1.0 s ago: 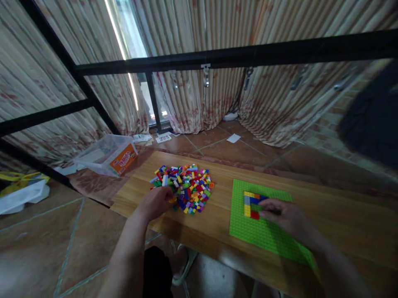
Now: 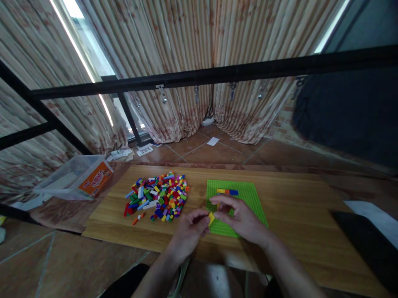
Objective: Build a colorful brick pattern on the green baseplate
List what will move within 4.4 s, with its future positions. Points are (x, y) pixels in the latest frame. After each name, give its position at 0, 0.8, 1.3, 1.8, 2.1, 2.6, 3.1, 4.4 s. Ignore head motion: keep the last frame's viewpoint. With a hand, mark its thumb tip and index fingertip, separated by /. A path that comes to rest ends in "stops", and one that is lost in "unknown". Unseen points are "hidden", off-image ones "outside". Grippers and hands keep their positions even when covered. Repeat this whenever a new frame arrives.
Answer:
yellow brick: (211, 218) (237, 209) (234, 207) stops
left hand: (212, 215)/(211, 217) (222, 229)/(223, 211) (229, 223)/(226, 202) (229, 224)/(230, 206) (228, 228)/(229, 206) (229, 228)/(230, 206) (228, 226)/(229, 206) (231, 228)/(225, 209)
right hand: (216, 212)/(210, 203) (241, 212)/(236, 207) (237, 209)/(233, 204) (237, 210)/(233, 205) (238, 207)/(233, 204) (236, 206)/(233, 205) (236, 207)/(233, 206) (236, 212)/(234, 206)

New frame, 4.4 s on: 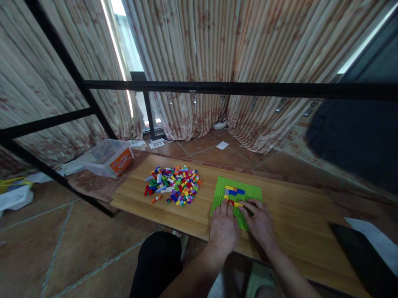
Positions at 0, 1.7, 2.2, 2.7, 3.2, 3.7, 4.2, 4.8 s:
yellow brick: (238, 204) (236, 214) stops
long light blue brick: hidden (159, 188) (161, 185) (232, 197) (244, 208) stops
right hand: (241, 207)/(240, 204) (162, 188)/(161, 187) (163, 187)/(160, 185) (228, 200)/(229, 197) (245, 211)/(245, 207) (245, 210)/(243, 207) stops

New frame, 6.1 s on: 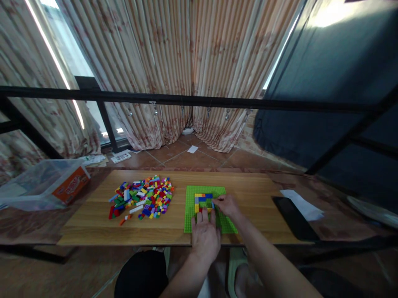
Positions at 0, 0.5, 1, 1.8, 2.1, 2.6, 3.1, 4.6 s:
long white brick: (136, 209) (136, 209) (136, 209) (136, 209) (136, 209) (136, 209) hidden (211, 203)
left hand: (217, 227)/(213, 210) (218, 227)/(215, 211) (209, 243)/(207, 217) (158, 268)/(164, 272) (159, 270)/(164, 276) (150, 271)/(155, 278) (150, 269)/(156, 274) (208, 207)/(210, 203)
right hand: (213, 200)/(213, 204) (212, 200)/(212, 203) (223, 200)/(220, 208) (201, 234)/(198, 230) (168, 230)/(164, 229) (151, 223)/(148, 224) (132, 212)/(132, 215) (212, 198)/(210, 198)

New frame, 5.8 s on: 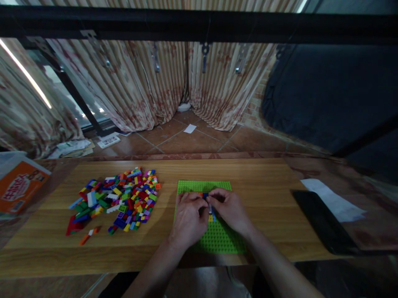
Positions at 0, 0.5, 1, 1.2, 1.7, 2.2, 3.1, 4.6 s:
left hand: (206, 208)/(210, 211) (205, 210)/(209, 213) (204, 210)/(210, 213) (204, 211)/(210, 213) (207, 211)/(211, 214) (210, 213)/(214, 211) (209, 213)/(213, 214) (183, 193)/(188, 184)
right hand: (209, 197)/(207, 199) (211, 198)/(207, 200) (212, 197)/(207, 201) (211, 199)/(207, 203) (216, 191)/(214, 198) (217, 196)/(214, 199) (212, 200)/(210, 198) (213, 215)/(207, 191)

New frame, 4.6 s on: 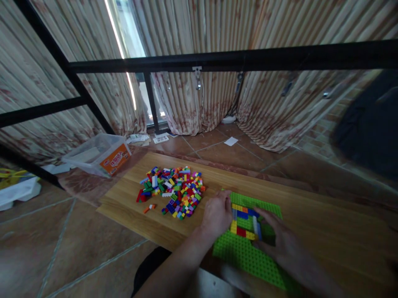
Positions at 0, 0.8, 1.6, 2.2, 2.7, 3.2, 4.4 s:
left hand: (229, 201)/(234, 194) (182, 182)/(184, 179) (176, 198)/(175, 196) (205, 203)/(207, 202) (202, 204)/(206, 198) (177, 193)/(186, 185) (185, 192)/(192, 191)
right hand: (257, 237)/(253, 209) (261, 224)/(263, 204) (287, 217)/(278, 209) (277, 215)/(268, 210) (266, 215)/(260, 211) (261, 213)/(255, 209) (254, 213)/(247, 209)

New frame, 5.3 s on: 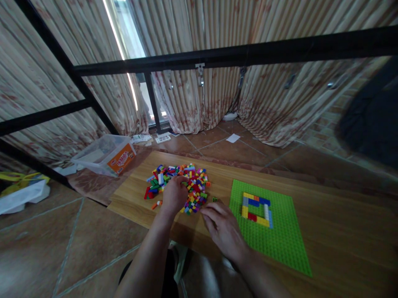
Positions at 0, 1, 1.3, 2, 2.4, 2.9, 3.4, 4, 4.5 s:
small red brick: hidden hidden hidden hidden hidden hidden (199, 188) (235, 190) (281, 203)
left hand: (180, 186)/(189, 182) (173, 188)/(179, 186) (175, 188)/(180, 187) (178, 185)/(182, 184) (182, 185)/(189, 178) (188, 194)/(198, 189) (196, 191)/(201, 190) (237, 191)/(234, 188) (256, 198)/(258, 198)
right hand: (206, 216)/(197, 214) (184, 207)/(180, 201) (184, 205)/(181, 203) (202, 201)/(196, 199) (209, 199)/(203, 195) (211, 199)/(205, 196) (212, 198)/(205, 195) (238, 194)/(234, 189) (279, 200)/(276, 200)

